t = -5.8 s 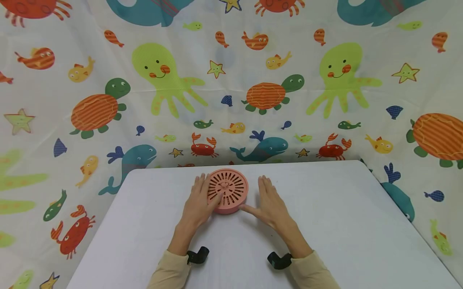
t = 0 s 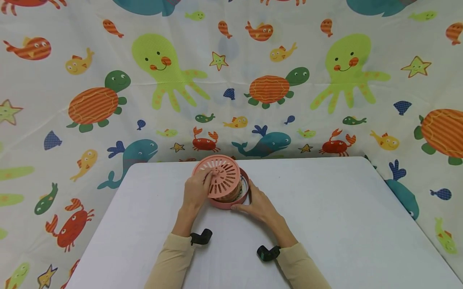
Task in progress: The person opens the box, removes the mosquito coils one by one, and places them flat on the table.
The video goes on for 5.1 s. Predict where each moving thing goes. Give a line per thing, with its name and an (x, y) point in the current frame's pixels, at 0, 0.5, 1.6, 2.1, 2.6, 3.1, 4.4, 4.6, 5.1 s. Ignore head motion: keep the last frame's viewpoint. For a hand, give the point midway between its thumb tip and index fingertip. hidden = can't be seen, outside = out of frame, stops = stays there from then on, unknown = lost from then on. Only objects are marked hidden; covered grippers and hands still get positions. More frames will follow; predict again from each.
pink slotted round lid: (217, 176) (211, 176) (188, 178) (179, 182) (176, 185) (175, 188) (174, 192) stops
left hand: (208, 171) (202, 172) (179, 175) (168, 178) (164, 181) (163, 183) (164, 188) stops

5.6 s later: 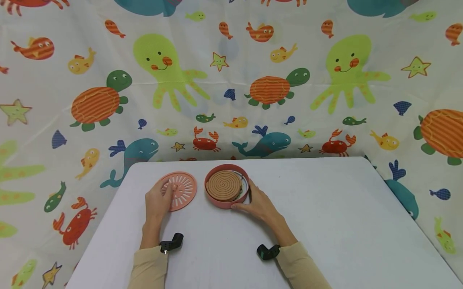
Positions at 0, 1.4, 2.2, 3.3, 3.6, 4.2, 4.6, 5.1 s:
left hand: (164, 181) (192, 177) (199, 182) stops

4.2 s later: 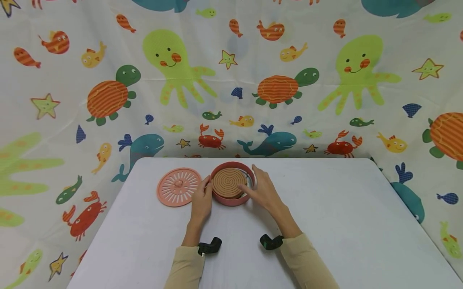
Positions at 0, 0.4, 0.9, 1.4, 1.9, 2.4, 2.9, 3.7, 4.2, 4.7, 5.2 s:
right hand: (241, 176) (238, 175) (234, 175) (232, 179) (232, 179) (234, 174) (236, 173) (234, 177) (234, 176) (236, 174) (243, 171)

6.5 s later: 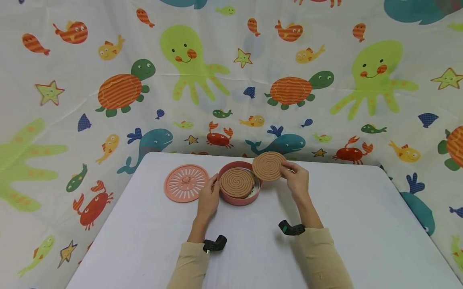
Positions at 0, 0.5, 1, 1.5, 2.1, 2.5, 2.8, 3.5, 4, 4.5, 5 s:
right hand: (278, 164) (283, 165) (284, 170) (282, 172) (282, 173) (282, 174) (283, 174) (284, 175) (285, 172) (284, 169) (282, 166)

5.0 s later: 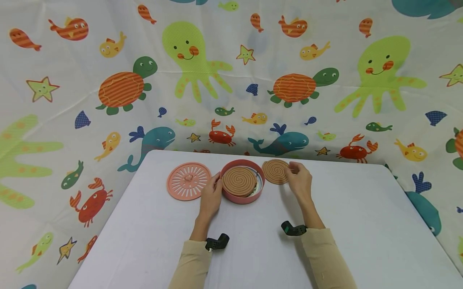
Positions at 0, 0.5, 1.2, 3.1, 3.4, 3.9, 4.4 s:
right hand: (285, 165) (283, 164) (276, 164) (254, 169) (251, 170) (247, 172) (245, 174)

